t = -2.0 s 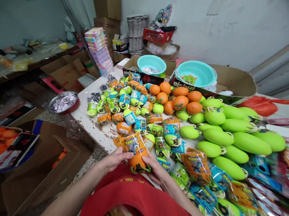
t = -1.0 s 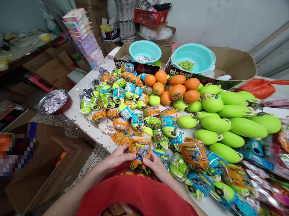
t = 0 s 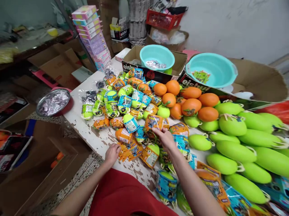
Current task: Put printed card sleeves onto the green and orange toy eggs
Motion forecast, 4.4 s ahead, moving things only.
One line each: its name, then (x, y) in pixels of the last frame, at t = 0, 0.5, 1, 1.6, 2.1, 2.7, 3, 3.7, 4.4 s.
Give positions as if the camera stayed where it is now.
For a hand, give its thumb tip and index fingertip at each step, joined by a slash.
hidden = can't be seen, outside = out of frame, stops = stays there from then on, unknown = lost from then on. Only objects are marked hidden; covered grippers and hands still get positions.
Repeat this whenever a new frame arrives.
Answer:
orange toy egg: (155, 126) (146, 119) stops
orange printed sleeve: (154, 124) (146, 117) stops
orange toy egg: (160, 89) (160, 89) (160, 89) (160, 89) (159, 88) (158, 138) (155, 159) (139, 179) (142, 184)
orange printed sleeve: hidden (122, 151) (137, 155) (148, 143) (130, 122) (140, 138) (136, 155) (136, 169) (141, 164)
left hand: (121, 147)/(122, 146) (121, 150)/(121, 153) (137, 155)/(138, 152) (146, 137)/(147, 140) (128, 116)/(129, 114) (144, 134)/(146, 129) (138, 150)/(141, 147) (146, 168)/(144, 167) (139, 183)/(145, 169)
right hand: (152, 129)/(153, 127) (150, 138)/(152, 138) (143, 161)/(143, 164) (155, 142)/(161, 144) (154, 90)/(158, 82) (169, 130)/(162, 128) (165, 158)/(158, 155) (141, 194)/(136, 170) (148, 187)/(142, 162)

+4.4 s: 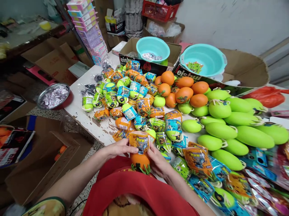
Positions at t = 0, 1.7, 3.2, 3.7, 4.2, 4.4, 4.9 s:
orange toy egg: (140, 157) hidden (150, 90) stops
orange printed sleeve: (140, 142) hidden (150, 89) stops
orange toy egg: (164, 89) (164, 89) (164, 89) (164, 88) (169, 96) (152, 126) (141, 144)
orange printed sleeve: hidden (123, 137) (148, 133) (133, 115) (131, 114) (135, 122) (136, 135)
left hand: (137, 151)/(142, 144) (129, 134)/(129, 135) (144, 127)/(143, 129) (129, 108)/(129, 107) (127, 108)/(126, 106) (134, 114)/(135, 113) (139, 126)/(139, 129)

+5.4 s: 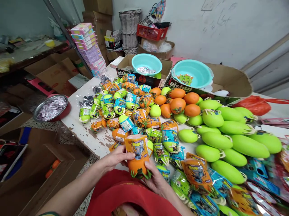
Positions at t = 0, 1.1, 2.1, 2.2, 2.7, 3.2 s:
orange toy egg: (139, 162) (140, 166) (138, 90) stops
orange printed sleeve: (137, 148) (140, 161) (137, 90) stops
orange printed sleeve: hidden hidden hidden (117, 151) (115, 154) (124, 148)
left hand: (134, 154)/(136, 148) (135, 173)/(142, 162) (115, 146)/(116, 145) (115, 148)/(115, 148) (110, 150)/(112, 151) (115, 148)/(117, 151)
right hand: (146, 160)/(139, 150) (145, 172)/(138, 163) (136, 98)/(141, 91) (137, 107)/(141, 100) (124, 163)/(125, 161) (127, 152)/(130, 155)

